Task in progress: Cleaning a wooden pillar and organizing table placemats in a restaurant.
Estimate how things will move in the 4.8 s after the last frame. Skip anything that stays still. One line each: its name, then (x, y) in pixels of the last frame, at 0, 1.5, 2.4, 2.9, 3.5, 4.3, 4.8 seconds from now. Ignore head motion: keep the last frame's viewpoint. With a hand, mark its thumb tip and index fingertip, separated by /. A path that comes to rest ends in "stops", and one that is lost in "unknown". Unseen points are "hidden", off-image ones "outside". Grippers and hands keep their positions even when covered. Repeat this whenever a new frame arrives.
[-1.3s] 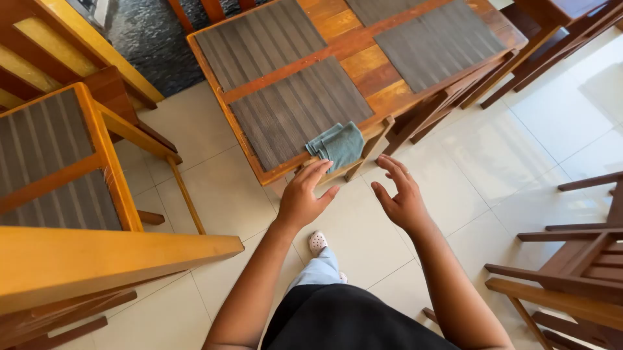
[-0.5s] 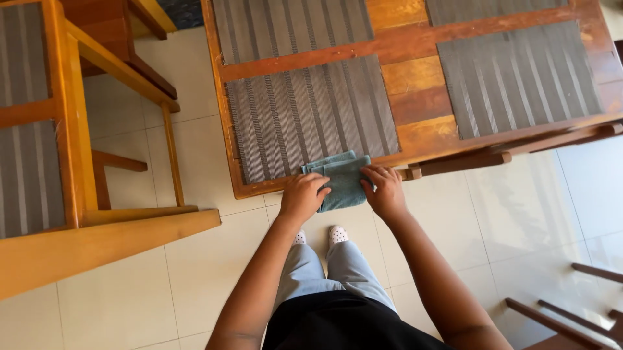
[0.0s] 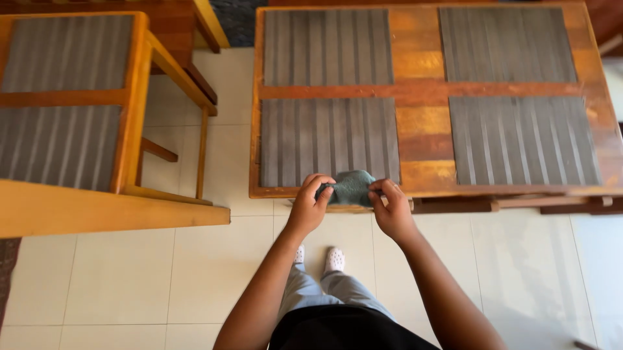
blue-gray folded cloth: (351, 189) outside outside outside outside hidden hidden
left hand: (332, 189)/(332, 182) outside outside outside outside unknown
right hand: (372, 193)/(373, 189) outside outside outside outside unknown

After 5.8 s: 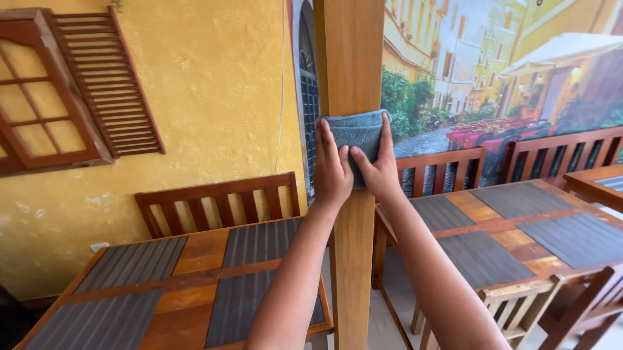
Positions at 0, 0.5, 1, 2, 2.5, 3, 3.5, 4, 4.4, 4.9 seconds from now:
blue-gray folded cloth: (356, 142) (350, 139) (356, 136) (355, 153) (351, 179) (351, 183) (351, 174) (350, 171) (354, 184) (363, 195)
left hand: (344, 145)/(323, 120) (334, 144)/(317, 122) (350, 142)/(321, 118) (350, 161)/(318, 139) (346, 187)/(317, 166) (345, 189)/(315, 170) (345, 181)/(315, 161) (345, 180)/(315, 158) (349, 193)/(319, 171) (356, 204)/(328, 181)
right hand: (353, 150)/(387, 114) (350, 148)/(383, 113) (357, 143)/(390, 109) (355, 161)/(390, 130) (353, 185)/(386, 156) (352, 188)/(386, 160) (354, 179)/(387, 151) (354, 177)/(387, 150) (357, 192)/(391, 165) (366, 202)/(400, 177)

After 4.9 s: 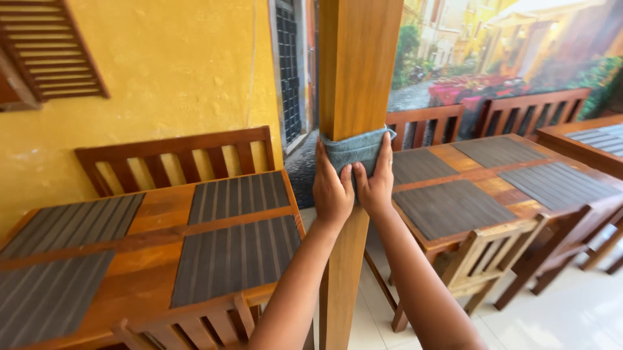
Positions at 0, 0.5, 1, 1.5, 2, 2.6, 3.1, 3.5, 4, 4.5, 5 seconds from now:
blue-gray folded cloth: (354, 156) (373, 144) (369, 136) (370, 131) (361, 134) (345, 132) (334, 137) (320, 149) (317, 151) (320, 140) (335, 174)
left hand: (349, 164)/(320, 142) (367, 155)/(342, 131) (361, 144)/(336, 117) (360, 142)/(340, 113) (346, 143)/(336, 116) (335, 138)/(325, 112) (327, 142)/(317, 119) (313, 153)/(304, 130) (307, 152)/(302, 132) (311, 143)/(307, 122) (327, 178)/(322, 155)
right hand: (356, 163)/(390, 136) (373, 154)/(410, 128) (370, 143)/(407, 121) (375, 140)/(408, 119) (355, 147)/(390, 130) (342, 146)/(369, 128) (334, 149)/(360, 133) (320, 160)/(344, 147) (318, 160)/(339, 145) (320, 151)/(343, 135) (332, 184)/(355, 175)

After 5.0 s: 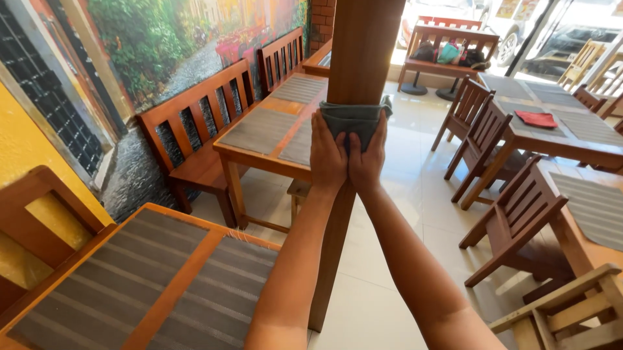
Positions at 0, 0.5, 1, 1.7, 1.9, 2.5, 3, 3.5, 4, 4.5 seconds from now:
blue-gray folded cloth: (352, 122) (354, 146) (365, 114) (368, 88) (370, 87) (403, 75) (392, 78) (398, 79) (399, 77) (385, 90)
left hand: (343, 132)/(317, 111) (343, 153)/(319, 133) (352, 120)/(321, 96) (360, 96)/(327, 72) (367, 98)/(336, 74) (416, 84)/(390, 64) (410, 86)/(392, 69) (410, 85)/(403, 70) (407, 82)/(403, 65) (397, 93)/(383, 81)
right hand: (355, 134)/(385, 112) (357, 156)/(383, 134) (370, 124)/(399, 96) (376, 97)/(399, 65) (382, 97)/(396, 66) (400, 84)/(408, 58) (385, 84)/(393, 60) (394, 80)/(394, 56) (394, 72)/(391, 47) (380, 88)/(378, 63)

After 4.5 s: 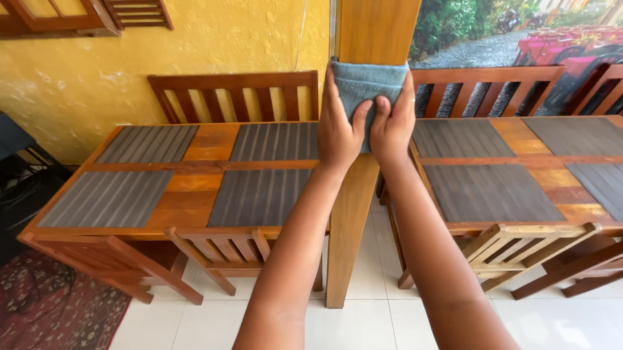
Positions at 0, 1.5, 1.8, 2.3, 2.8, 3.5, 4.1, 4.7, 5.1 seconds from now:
blue-gray folded cloth: (367, 91) (370, 98) (379, 109) (380, 120) (366, 104) (376, 103) (370, 160) (484, 143) (567, 148)
left hand: (370, 100)/(328, 67) (373, 106)/(328, 82) (383, 116)/(342, 96) (378, 128)/(349, 109) (378, 110)/(349, 96) (388, 110)/(365, 97) (369, 164)/(352, 164) (468, 142)/(468, 132) (543, 142)/(546, 131)
right hand: (385, 93)/(410, 67) (388, 93)/(413, 58) (392, 111)/(416, 80) (401, 116)/(405, 87) (378, 93)/(375, 66) (386, 100)/(378, 76) (372, 145)/(368, 132) (487, 114)/(492, 102) (576, 125)/(587, 114)

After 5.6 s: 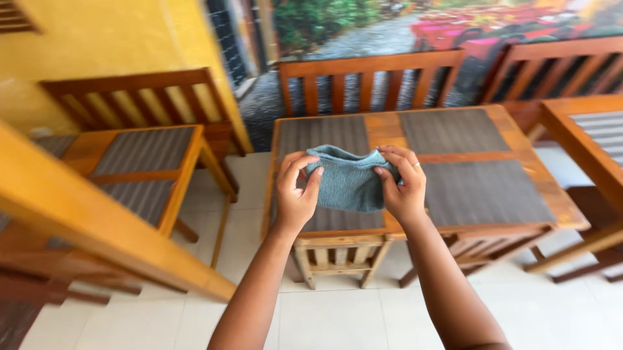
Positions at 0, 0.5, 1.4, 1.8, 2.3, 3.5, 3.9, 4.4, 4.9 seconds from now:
blue-gray folded cloth: (349, 180) (598, 218) outside outside outside outside outside outside outside
left hand: (322, 169)/(317, 160) (563, 195)/(569, 184) outside outside outside outside outside outside outside
right hand: (378, 165)/(382, 155) outside outside outside outside outside outside outside outside

